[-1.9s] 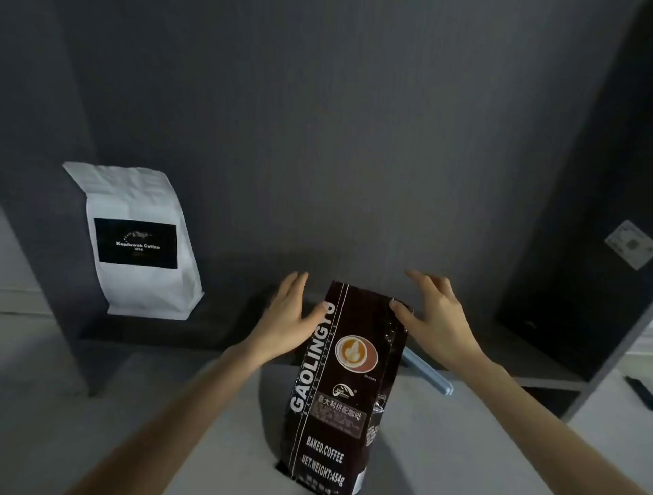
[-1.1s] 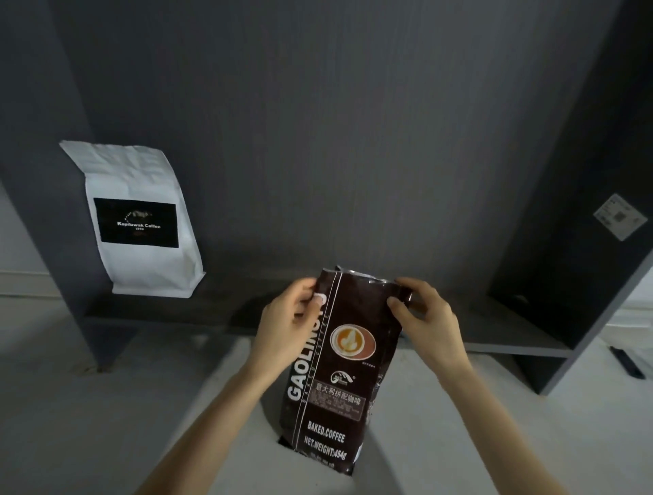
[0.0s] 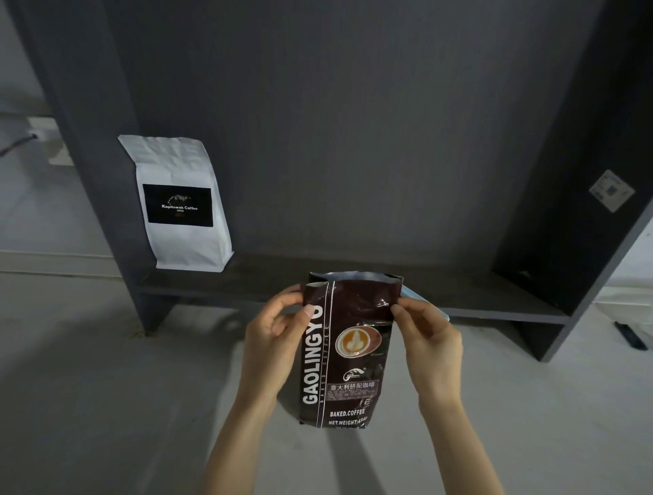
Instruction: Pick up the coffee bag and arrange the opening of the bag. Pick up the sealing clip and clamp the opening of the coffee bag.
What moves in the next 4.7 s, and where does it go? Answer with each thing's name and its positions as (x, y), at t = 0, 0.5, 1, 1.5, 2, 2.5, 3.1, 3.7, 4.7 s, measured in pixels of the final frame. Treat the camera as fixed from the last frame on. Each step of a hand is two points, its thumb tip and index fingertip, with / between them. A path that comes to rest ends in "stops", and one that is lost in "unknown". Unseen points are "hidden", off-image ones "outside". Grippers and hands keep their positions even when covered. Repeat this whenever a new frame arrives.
brown coffee bag: (347, 362) (344, 369) (345, 369) (342, 379) (343, 379) (343, 378) (341, 377) (339, 373) (341, 372)
light blue sealing clip: (416, 299) (416, 299) (416, 299) (416, 299) (416, 299) (416, 299) (416, 299) (414, 299) (373, 313)
left hand: (311, 307)/(316, 303) (307, 305)/(304, 300) (311, 321)/(315, 311) (294, 323)/(318, 325) (315, 339)/(319, 309) (321, 348)/(323, 329) (318, 341)/(321, 335) (316, 338)/(318, 327) (316, 339)/(307, 316)
right hand: (395, 307)/(390, 304) (392, 315)/(395, 303) (385, 329)/(380, 323) (402, 333)/(379, 324) (383, 345)/(382, 315) (373, 351)/(374, 332) (372, 348)/(371, 333) (423, 316)/(436, 297) (398, 331)/(393, 322)

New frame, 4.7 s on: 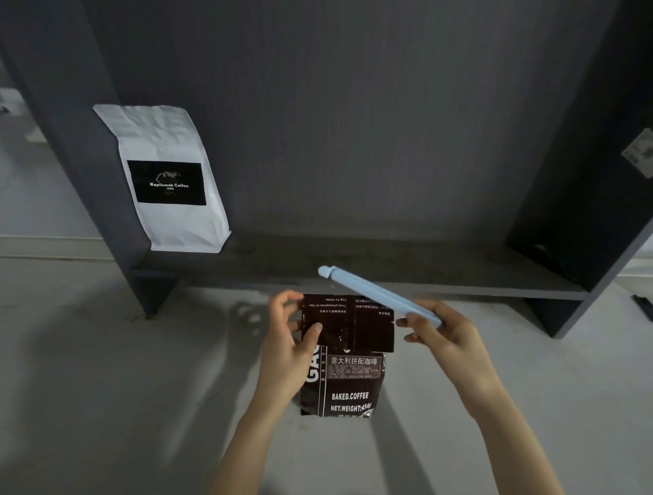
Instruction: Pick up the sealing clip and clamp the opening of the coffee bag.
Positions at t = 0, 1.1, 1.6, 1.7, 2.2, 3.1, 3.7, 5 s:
light blue sealing clip: (380, 296) (377, 330) (376, 336) (377, 336) (427, 293) (347, 319) (346, 314) (345, 321)
left hand: (319, 323)/(309, 300) (315, 310)/(334, 316) (312, 307)/(332, 317) (312, 308)/(332, 318) (328, 328)/(327, 298) (323, 336)/(312, 314) (323, 337)/(315, 318) (304, 318)/(301, 313)
right hand: (407, 314)/(400, 306) (389, 343)/(387, 329) (397, 350)/(392, 340) (407, 351)/(405, 344) (465, 312)/(461, 311) (380, 316)/(380, 305) (379, 314)/(380, 305) (383, 320)/(384, 314)

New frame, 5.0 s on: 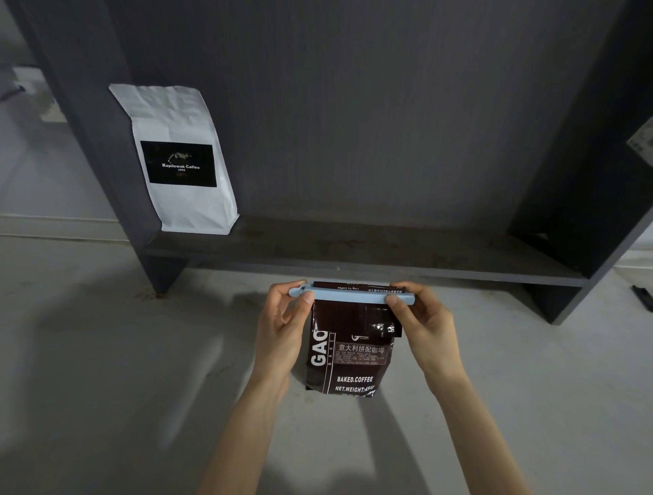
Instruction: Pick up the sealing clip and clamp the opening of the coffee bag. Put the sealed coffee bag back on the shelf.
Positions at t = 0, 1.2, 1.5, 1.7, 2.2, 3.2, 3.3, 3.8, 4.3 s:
brown coffee bag: (350, 341) (350, 333) (348, 329) (348, 329) (335, 318) (269, 170) (269, 178) (267, 190) (267, 188)
light blue sealing clip: (352, 296) (349, 282) (346, 276) (346, 276) (334, 258) (266, 115) (267, 126) (263, 141) (263, 139)
left hand: (313, 294)/(310, 288) (321, 324)/(319, 294) (322, 343)/(322, 314) (321, 347)/(326, 327) (310, 330)/(311, 310) (241, 177)/(240, 165) (241, 187)/(240, 177) (241, 198)/(236, 191) (243, 198)/(234, 183)
right hand: (388, 297)/(389, 291) (392, 324)/(391, 307) (381, 340)/(376, 330) (380, 343)/(377, 331) (369, 340)/(361, 314) (296, 190)/(298, 169) (292, 196)/(294, 179) (290, 202)/(293, 190) (290, 206)/(304, 176)

